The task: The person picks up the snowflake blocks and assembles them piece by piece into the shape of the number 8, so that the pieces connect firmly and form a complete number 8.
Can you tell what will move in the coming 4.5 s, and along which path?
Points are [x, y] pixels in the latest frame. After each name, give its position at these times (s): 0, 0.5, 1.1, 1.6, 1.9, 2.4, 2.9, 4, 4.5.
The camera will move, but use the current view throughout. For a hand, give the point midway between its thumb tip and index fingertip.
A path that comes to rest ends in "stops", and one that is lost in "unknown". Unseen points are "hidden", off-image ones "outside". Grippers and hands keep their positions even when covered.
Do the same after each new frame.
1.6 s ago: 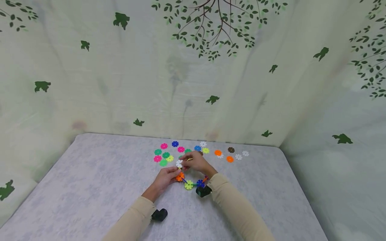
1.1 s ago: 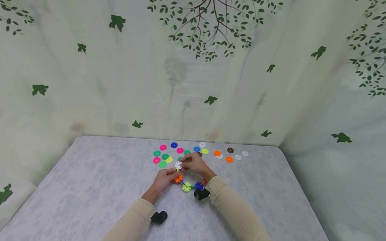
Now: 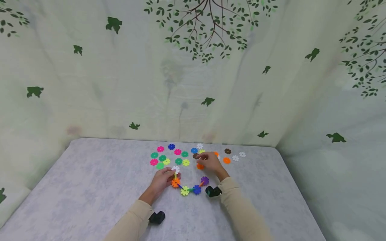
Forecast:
white snowflake block: [176, 170] [176, 170] [177, 170] [176, 172] [176, 172] [175, 171] [174, 175] stops
orange snowflake block: [200, 166] [200, 166] [182, 166] [179, 168] [180, 167] [178, 167] [178, 169] [178, 170] [176, 173]
orange snowflake block: [227, 160] [227, 160] [227, 160] [227, 160] [227, 160] [226, 159] [224, 162] [183, 165] [179, 168]
right hand: [190, 160] [195, 165] [178, 164] [175, 166] [176, 165] [219, 158] [216, 161] [176, 162] [175, 164]

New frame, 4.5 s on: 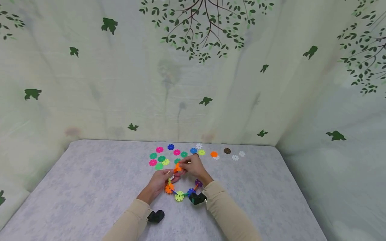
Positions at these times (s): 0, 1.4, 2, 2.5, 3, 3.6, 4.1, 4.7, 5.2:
chain of multicolored snowflake blocks: [179, 196] [177, 194] [177, 195] [178, 196] [178, 198] [184, 197] [188, 196] stops
white snowflake block: [172, 178] [172, 184] [172, 184] [171, 185] [171, 188] [175, 188] stops
orange snowflake block: [175, 173] [173, 178] [173, 178] [173, 179] [172, 182] [175, 182] stops
orange snowflake block: [178, 168] [175, 172] [175, 171] [176, 173] [175, 177] stops
orange snowflake block: [214, 154] [211, 154] [182, 167] [179, 169] [180, 172] [177, 174] [179, 171] stops
white snowflake block: [216, 157] [216, 157] [216, 157] [216, 157] [216, 157] [217, 158] [210, 158] [184, 164] [182, 164]
right hand: [174, 164] [205, 154] [178, 167] [175, 168] [174, 169] [213, 158] [206, 157] [180, 161] [179, 162]

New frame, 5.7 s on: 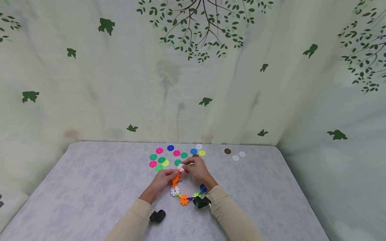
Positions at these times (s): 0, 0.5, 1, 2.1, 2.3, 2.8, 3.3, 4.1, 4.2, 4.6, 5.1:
white snowflake block: [236, 158] [236, 158] [235, 157] [184, 169] stops
white snowflake block: [242, 154] [242, 154] [242, 154] [242, 154] [242, 154] [242, 154] [242, 154] [240, 155] [235, 156] [198, 166] [187, 169]
right hand: [176, 165] [209, 152] [228, 158] [180, 169] [180, 169] [180, 169] [182, 167] [233, 156] [229, 156] [194, 162] [182, 165]

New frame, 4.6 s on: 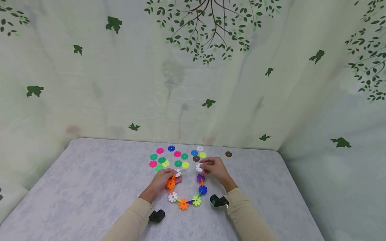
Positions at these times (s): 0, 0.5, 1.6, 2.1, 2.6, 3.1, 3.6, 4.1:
white snowflake block: [199, 167] [189, 170] [187, 169] stops
brown snowflake block: [229, 154] [229, 154] hidden [228, 155] [209, 162] [193, 168] stops
left hand: [171, 172] [172, 172] [170, 172] [173, 168] [177, 165] stops
right hand: [195, 163] [184, 166] [211, 154] [222, 156] [204, 162] [188, 170] stops

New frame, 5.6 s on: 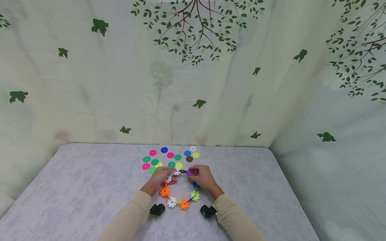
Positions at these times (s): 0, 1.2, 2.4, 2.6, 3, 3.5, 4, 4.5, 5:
chain of multicolored snowflake blocks: [185, 204] [184, 205] [177, 209] [172, 206] [167, 201] [163, 197] [160, 194] [158, 192] [151, 192]
white snowflake block: [172, 202] [172, 203] [165, 203] [162, 203] [155, 198] [147, 191] [143, 186] [141, 185] [136, 182]
orange snowflake block: [168, 197] [168, 198] [163, 197] [160, 195] [156, 191] [150, 185] [147, 181] [146, 179] [141, 177]
orange snowflake block: [165, 191] [165, 192] [162, 191] [159, 189] [157, 184] [154, 178] [151, 174] [151, 174] [148, 172]
orange snowflake block: [166, 185] [166, 185] [164, 185] [163, 183] [161, 180] [159, 175] [157, 172] [156, 172] [153, 173]
white snowflake block: [169, 179] [169, 179] [168, 179] [169, 180] [174, 170] [166, 172] [164, 170] [163, 171] [160, 173]
white snowflake block: [173, 175] [173, 175] [173, 175] [175, 177] [179, 172] [172, 174] [169, 172] [168, 174] [165, 177]
white snowflake block: [177, 172] [178, 172] [178, 174] [181, 176] [185, 174] [177, 176] [175, 176] [173, 177] [169, 181]
brown snowflake block: [183, 172] [183, 171] [184, 176] [185, 181] [188, 179] [179, 182] [176, 182] [174, 184] [168, 188]
yellow-green snowflake block: [179, 165] [179, 165] [179, 165] [179, 165] [179, 165] [179, 165] [179, 165] [178, 168] [173, 172]
left hand: [170, 170] [170, 170] [173, 172] [174, 173] [174, 179] [170, 178] [167, 177] [166, 178] [161, 182]
right hand: [182, 173] [182, 173] [181, 176] [184, 184] [184, 184] [175, 189] [175, 168] [174, 168] [167, 168]

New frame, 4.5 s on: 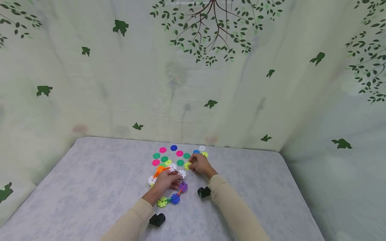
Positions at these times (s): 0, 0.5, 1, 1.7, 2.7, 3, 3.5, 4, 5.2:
chain of multicolored snowflake blocks: [167, 188] [161, 187] [159, 188] [157, 188] [156, 189] [157, 187] [156, 186] stops
white snowflake block: [152, 180] [147, 177] [145, 176] [144, 176] [143, 178] [145, 176] [144, 174] stops
orange snowflake block: [156, 175] [152, 172] [150, 172] [149, 172] [148, 174] [149, 171] [149, 170] stops
orange snowflake block: [161, 170] [158, 168] [156, 168] [155, 169] [154, 170] [155, 168] [154, 166] stops
white snowflake block: [173, 167] [170, 170] [168, 170] [167, 170] [166, 171] [167, 169] [166, 167] stops
white snowflake block: [178, 171] [174, 174] [172, 175] [171, 175] [169, 176] [171, 174] [170, 172] stops
white snowflake block: [182, 174] [178, 178] [175, 180] [174, 179] [172, 180] [173, 178] stops
brown snowflake block: [183, 181] [177, 184] [173, 187] [173, 186] [171, 187] [172, 185] stops
yellow-green snowflake block: [188, 165] [182, 169] [177, 172] [175, 173] [173, 173] [174, 171] stops
left hand: [176, 175] [171, 179] [168, 180] [167, 179] [165, 180] [166, 177] stops
right hand: [183, 165] [176, 165] [171, 168] [168, 168] [172, 164] [175, 164] [175, 164] [172, 156] [170, 160]

